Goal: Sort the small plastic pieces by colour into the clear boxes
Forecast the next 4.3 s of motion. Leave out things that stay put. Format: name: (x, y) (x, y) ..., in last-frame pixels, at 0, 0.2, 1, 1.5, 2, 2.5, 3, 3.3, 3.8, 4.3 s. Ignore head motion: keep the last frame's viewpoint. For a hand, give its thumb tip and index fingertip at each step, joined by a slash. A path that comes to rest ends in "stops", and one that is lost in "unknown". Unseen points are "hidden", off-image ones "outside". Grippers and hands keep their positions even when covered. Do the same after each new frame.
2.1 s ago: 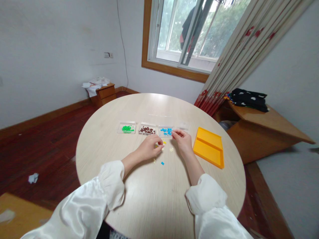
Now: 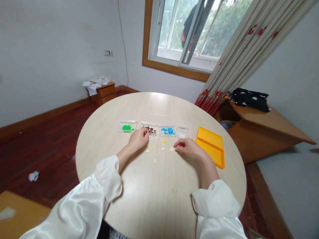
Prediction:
small pale yellow plastic piece: (171, 149) (171, 149) (171, 149) (171, 149) (171, 149) (171, 149) (172, 149) (172, 148) (186, 134) hidden
right hand: (176, 149)/(174, 149) (178, 151)/(178, 149) (177, 152)/(176, 153) (177, 144)/(177, 146) (190, 132)/(189, 132) (172, 154)/(170, 149) (176, 151)/(171, 151) (176, 150)/(172, 150) (188, 135)/(185, 134) (177, 142)/(178, 146)

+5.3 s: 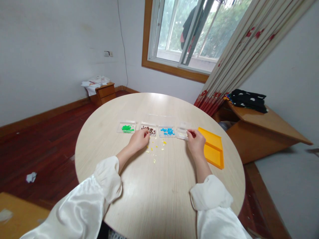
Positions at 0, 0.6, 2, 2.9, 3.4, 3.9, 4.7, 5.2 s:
left hand: (149, 134)/(150, 137) (149, 136)/(152, 136) (154, 140)/(154, 142) (153, 142)/(154, 143) (155, 139)/(155, 138) (159, 139)/(154, 137) (147, 131)/(147, 134) (146, 141)/(147, 141)
right hand: (188, 132)/(186, 131) (165, 147)/(162, 147) (188, 133)/(188, 129) (163, 142)/(160, 143) (161, 141)/(156, 138) (158, 139)/(154, 139) (190, 132)/(190, 130) (180, 133)/(176, 130)

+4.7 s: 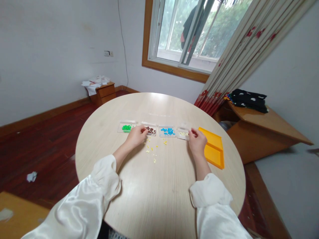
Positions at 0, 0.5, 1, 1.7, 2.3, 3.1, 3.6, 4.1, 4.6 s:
left hand: (147, 131)/(148, 134) (147, 141)/(148, 141) (143, 140)/(146, 143) (143, 140)/(144, 141) (144, 143)/(146, 142) (143, 140)/(145, 142) (145, 140)/(146, 142) (144, 139)/(146, 140) (146, 138)/(148, 139)
right hand: (191, 131)/(190, 130) (180, 132)/(176, 129) (150, 150)/(146, 150) (148, 153)/(145, 153) (147, 152)/(146, 155) (186, 130)/(185, 130) (189, 132)/(188, 129) (173, 134)/(169, 130) (170, 135)/(166, 131)

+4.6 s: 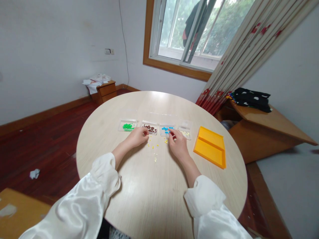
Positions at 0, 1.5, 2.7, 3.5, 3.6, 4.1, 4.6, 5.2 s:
small pale yellow plastic piece: (155, 160) (155, 160) (153, 159) (156, 157) (156, 157) (158, 155) (185, 127) hidden
left hand: (147, 137)/(149, 138) (155, 151)/(157, 151) (150, 140)/(151, 143) (150, 140)/(150, 143) (149, 140)/(150, 143) (149, 139)/(151, 142) (149, 137)/(150, 140) (148, 135)/(148, 138)
right hand: (170, 134)/(166, 130) (189, 131)/(187, 126) (156, 158)/(153, 162) (154, 163)/(150, 163) (156, 160)/(151, 163) (164, 154)/(158, 156) (186, 129)/(183, 127) (158, 160)/(155, 162)

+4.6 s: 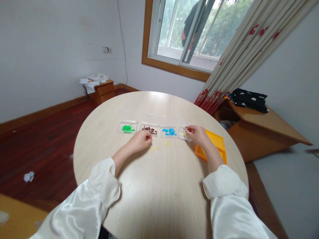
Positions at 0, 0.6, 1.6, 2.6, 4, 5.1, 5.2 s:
left hand: (150, 140)/(151, 143) (149, 137)/(149, 141) (147, 137)/(147, 140) (146, 136)/(146, 139) (146, 135)/(146, 139) (137, 139)/(141, 141) (138, 141)/(143, 143)
right hand: (187, 131)/(184, 130) (160, 165)/(157, 167) (184, 133)/(181, 129) (185, 133)/(183, 130) (188, 133)/(183, 131) (175, 144)/(170, 145) (172, 145)/(165, 146)

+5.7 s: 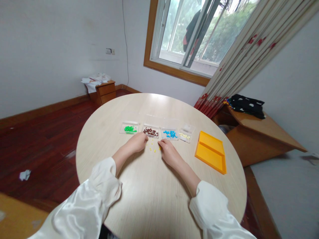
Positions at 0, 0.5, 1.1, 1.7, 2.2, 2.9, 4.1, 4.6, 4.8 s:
small bright yellow plastic pieces: (160, 148) (155, 149) (158, 150) hidden hidden (168, 160) (166, 159) hidden hidden
left hand: (145, 141)/(148, 145) (142, 137)/(146, 138) (142, 136)/(145, 137) (142, 136)/(145, 138) (142, 137)/(145, 139) (142, 137)/(146, 139) (154, 155)/(157, 156) stops
right hand: (164, 148)/(156, 146) (158, 149)/(150, 148) (163, 152)/(156, 147) (159, 152)/(151, 149) (160, 155)/(157, 159) (193, 148)/(191, 147) (167, 160)/(164, 162) (168, 162)/(163, 165) (171, 165)/(164, 166)

